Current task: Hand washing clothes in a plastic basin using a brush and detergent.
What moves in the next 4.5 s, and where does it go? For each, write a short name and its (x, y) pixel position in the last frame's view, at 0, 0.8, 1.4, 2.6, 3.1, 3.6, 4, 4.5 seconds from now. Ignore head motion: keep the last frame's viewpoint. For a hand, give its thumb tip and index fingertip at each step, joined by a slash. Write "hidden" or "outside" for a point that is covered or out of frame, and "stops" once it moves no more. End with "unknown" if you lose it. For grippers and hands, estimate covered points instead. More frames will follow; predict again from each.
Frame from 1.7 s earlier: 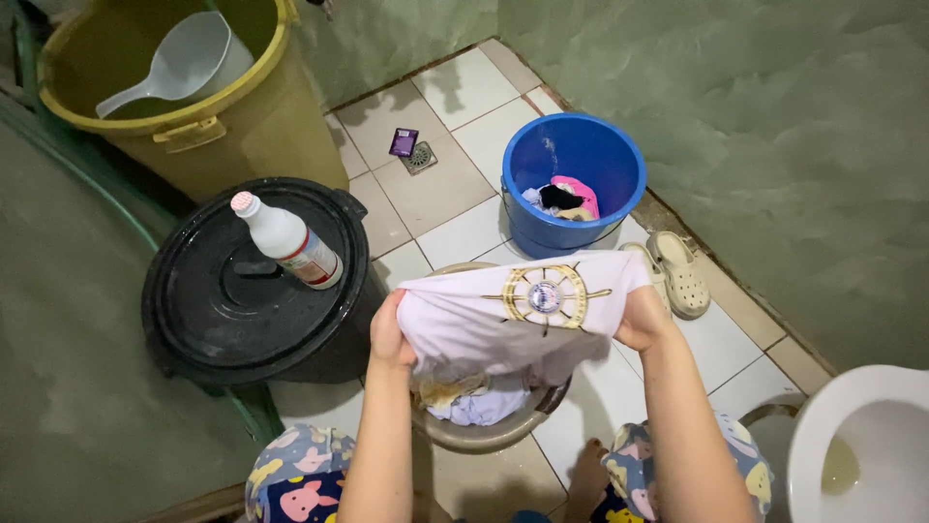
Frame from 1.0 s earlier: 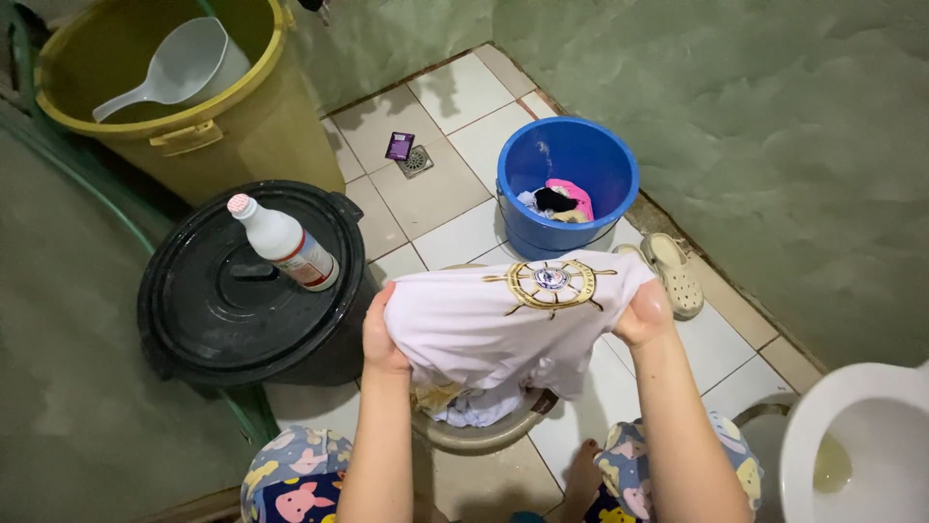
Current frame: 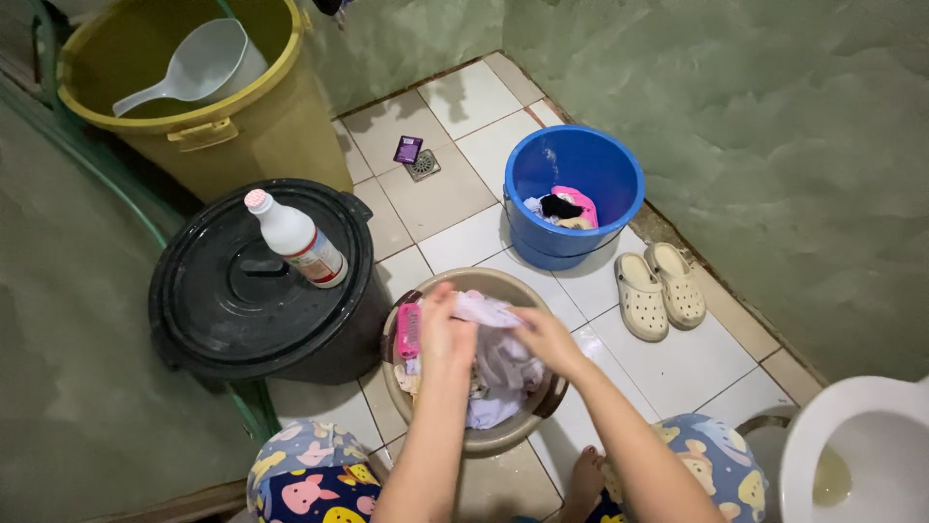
white shirt with ship wheel print: (491, 331) (485, 345) (482, 330) (480, 327) (471, 323) (482, 344) (501, 346) (507, 308)
left hand: (459, 298)/(451, 284) (512, 325)/(509, 316) (516, 319)/(503, 280) (493, 288)/(492, 280) (499, 288)/(492, 286) (493, 316)/(476, 312) (507, 325)/(507, 323) (519, 294)/(505, 238)
right hand: (512, 335)/(502, 308) (504, 357)/(495, 366) (511, 333)/(504, 336) (520, 348)/(510, 349) (507, 366)/(489, 356) (533, 351)/(505, 344) (547, 303)/(567, 281) (515, 330)/(504, 317)

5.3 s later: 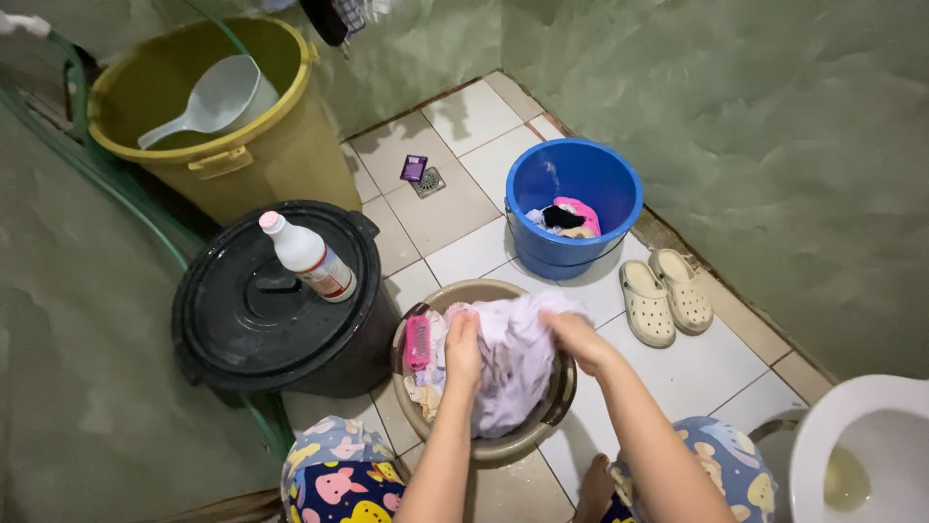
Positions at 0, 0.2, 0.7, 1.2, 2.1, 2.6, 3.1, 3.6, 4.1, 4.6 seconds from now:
white shirt with ship wheel print: (512, 349) (501, 359) (508, 330) (514, 346) (505, 359) (497, 336) (532, 289) (484, 331) (513, 318) (538, 323)
left hand: (474, 317)/(482, 314) (477, 307)/(489, 307) (495, 299)/(499, 288) (515, 339)/(525, 332) (503, 342)/(513, 337) (425, 284)/(437, 278) (514, 245)/(524, 234) (424, 323)/(422, 312) (513, 331)/(477, 309) (502, 320)/(501, 303)
right hand: (547, 307)/(535, 313) (523, 351)/(519, 337) (501, 361)/(510, 361) (522, 346)/(510, 322) (533, 358)/(516, 346) (569, 303)/(563, 310) (484, 365)/(521, 306) (525, 304)/(534, 282) (538, 316)/(540, 285) (574, 299)/(551, 288)

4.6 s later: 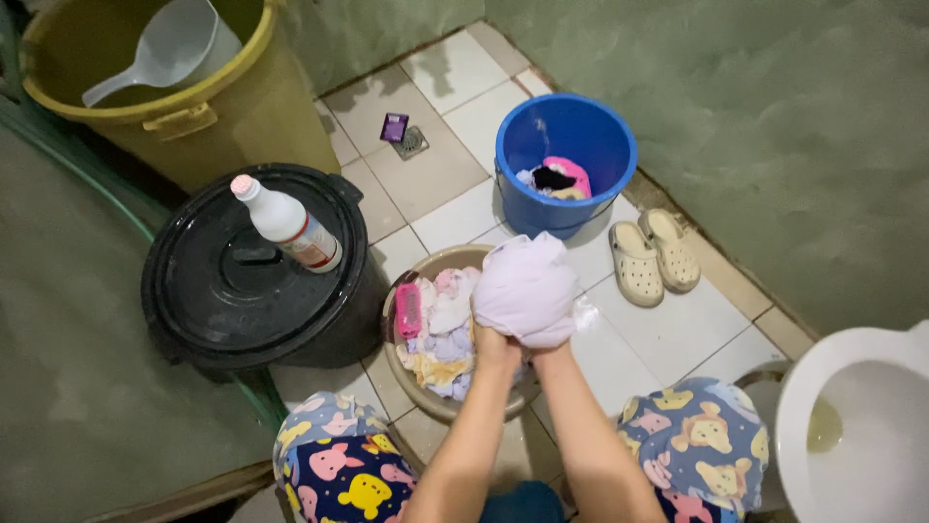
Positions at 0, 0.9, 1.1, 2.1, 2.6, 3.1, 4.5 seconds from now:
white shirt with ship wheel print: (525, 291) (521, 303) (535, 311) (535, 319) (547, 134) (535, 174) (535, 174)
small white garment: hidden hidden hidden hidden hidden (460, 301) (532, 265)
left hand: (489, 289)/(488, 272) (513, 313)/(493, 267) (533, 339)/(538, 304) (528, 339)/(536, 325) (510, 166)/(493, 153) (465, 327)/(462, 307) (526, 299)/(516, 300)
right hand: (562, 266)/(538, 254) (524, 276)/(515, 293) (516, 274)/(511, 291) (516, 274)/(514, 283) (561, 261)/(529, 266) (550, 260)/(519, 269) (552, 247)/(515, 236)

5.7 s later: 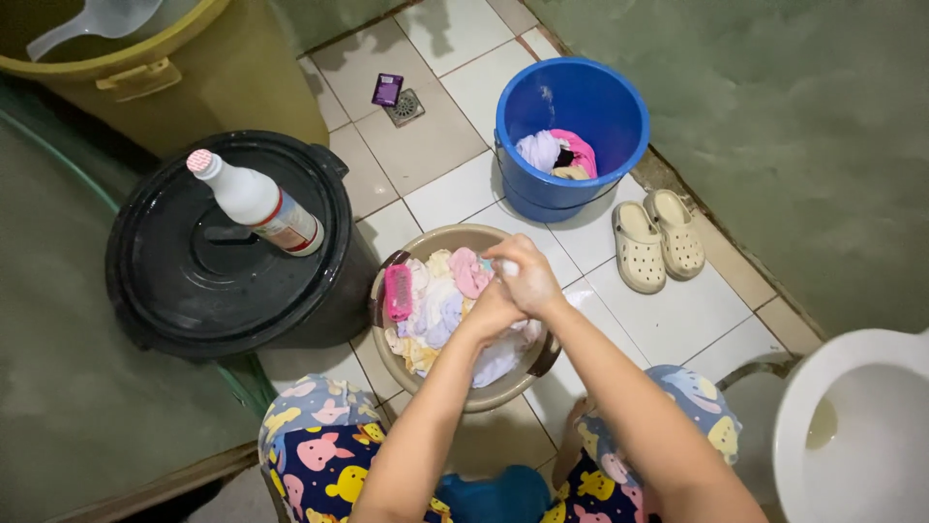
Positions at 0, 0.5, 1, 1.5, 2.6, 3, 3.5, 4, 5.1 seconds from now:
small white garment: (508, 270) (503, 259) (494, 278) (547, 121) (547, 142) stops
light pink garment: (467, 270) (467, 270) (467, 270) (467, 270) (476, 266) (498, 271) (490, 268) (490, 286) (499, 278)
left hand: (536, 308)/(535, 284) (533, 293)/(526, 295) (501, 298)/(479, 277) (523, 167)/(503, 152) (488, 291)/(488, 294) (485, 261)/(481, 262) (456, 261)/(460, 252) (460, 272)/(468, 268) (488, 242)/(505, 238)
right hand: (494, 268)/(485, 256) (495, 250)/(494, 248) (550, 226)/(531, 225) (576, 227)/(548, 228) (545, 240)/(521, 248) (510, 260)/(515, 241) (517, 262)/(507, 246) (508, 255)/(501, 252) (545, 233)/(555, 225)

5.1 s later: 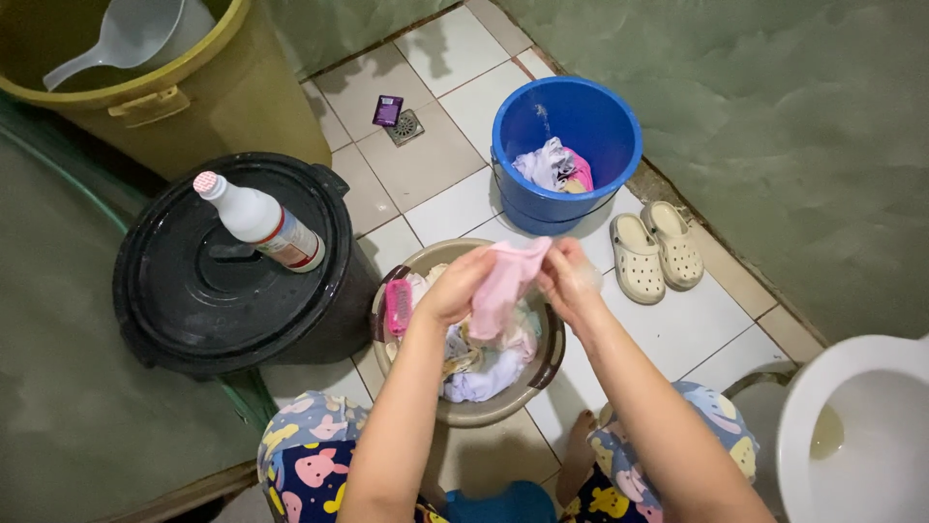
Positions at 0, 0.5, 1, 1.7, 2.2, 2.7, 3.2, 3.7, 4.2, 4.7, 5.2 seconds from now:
light pink garment: (504, 286) (509, 292) (526, 282) (527, 285) (526, 266) (517, 271) (518, 252) (523, 248) (529, 274) stops
pink scrub brush: (398, 307) (398, 307) (398, 307) (398, 307) (402, 297) (429, 302) (524, 279) (537, 280) (509, 275) (499, 281) (502, 283)
left hand: (492, 255)/(508, 252) (491, 236)/(489, 245) (460, 283)/(495, 293) (430, 279)/(478, 294) (421, 310)/(393, 302) (438, 324)/(420, 319) (528, 287)/(521, 261) (531, 280)/(527, 250) (509, 300)/(501, 256) (493, 297)/(487, 262) (517, 302)/(495, 262)
right hand: (547, 246)/(557, 239) (522, 280)/(496, 283) (550, 247)/(499, 254) (586, 239)/(541, 222) (545, 274)/(518, 249) (538, 259)/(517, 253) (543, 251)/(512, 249) (543, 263)/(515, 252) (544, 263)/(514, 245) (548, 271)/(521, 255) (547, 280)/(520, 263)

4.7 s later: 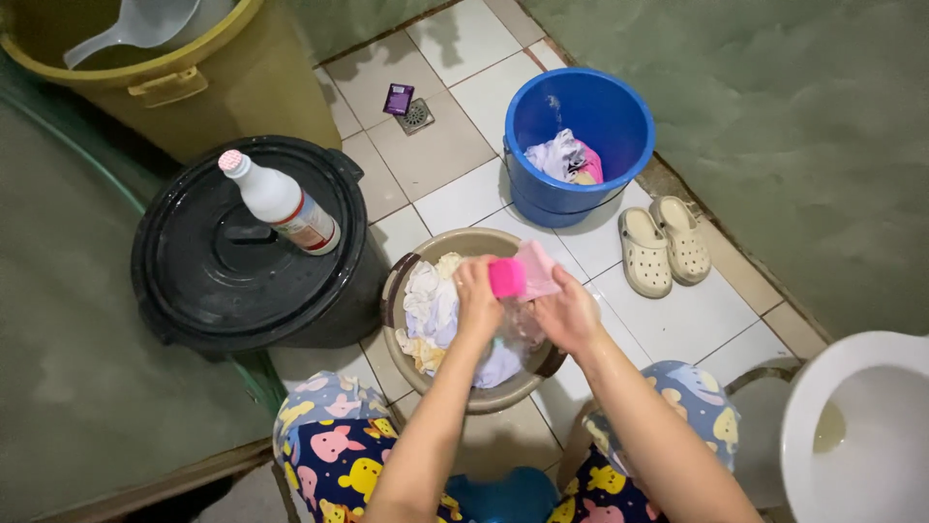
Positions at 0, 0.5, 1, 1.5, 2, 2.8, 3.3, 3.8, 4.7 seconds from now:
light pink garment: (536, 272) (537, 276) (537, 282) (532, 272) (530, 283) (551, 307) (549, 311) (542, 298) (536, 295)
pink scrub brush: (505, 278) (509, 280) (511, 267) (513, 289) (471, 271) (494, 291) (499, 275) (472, 248) (475, 265)
left hand: (498, 294)/(494, 258) (523, 300)/(502, 258) (518, 281)/(502, 245) (518, 313)/(501, 271) (485, 292)/(459, 260) (492, 315)/(518, 282) (498, 306)/(525, 273) (485, 274)/(500, 246) (480, 267)/(489, 257)
right hand: (555, 269)/(528, 252) (553, 278)/(527, 260) (548, 275)/(521, 262) (547, 277)/(526, 252) (561, 276)/(531, 258) (578, 268)/(546, 273) (562, 275)/(546, 292) (568, 273)/(529, 275) (559, 267)/(542, 261)

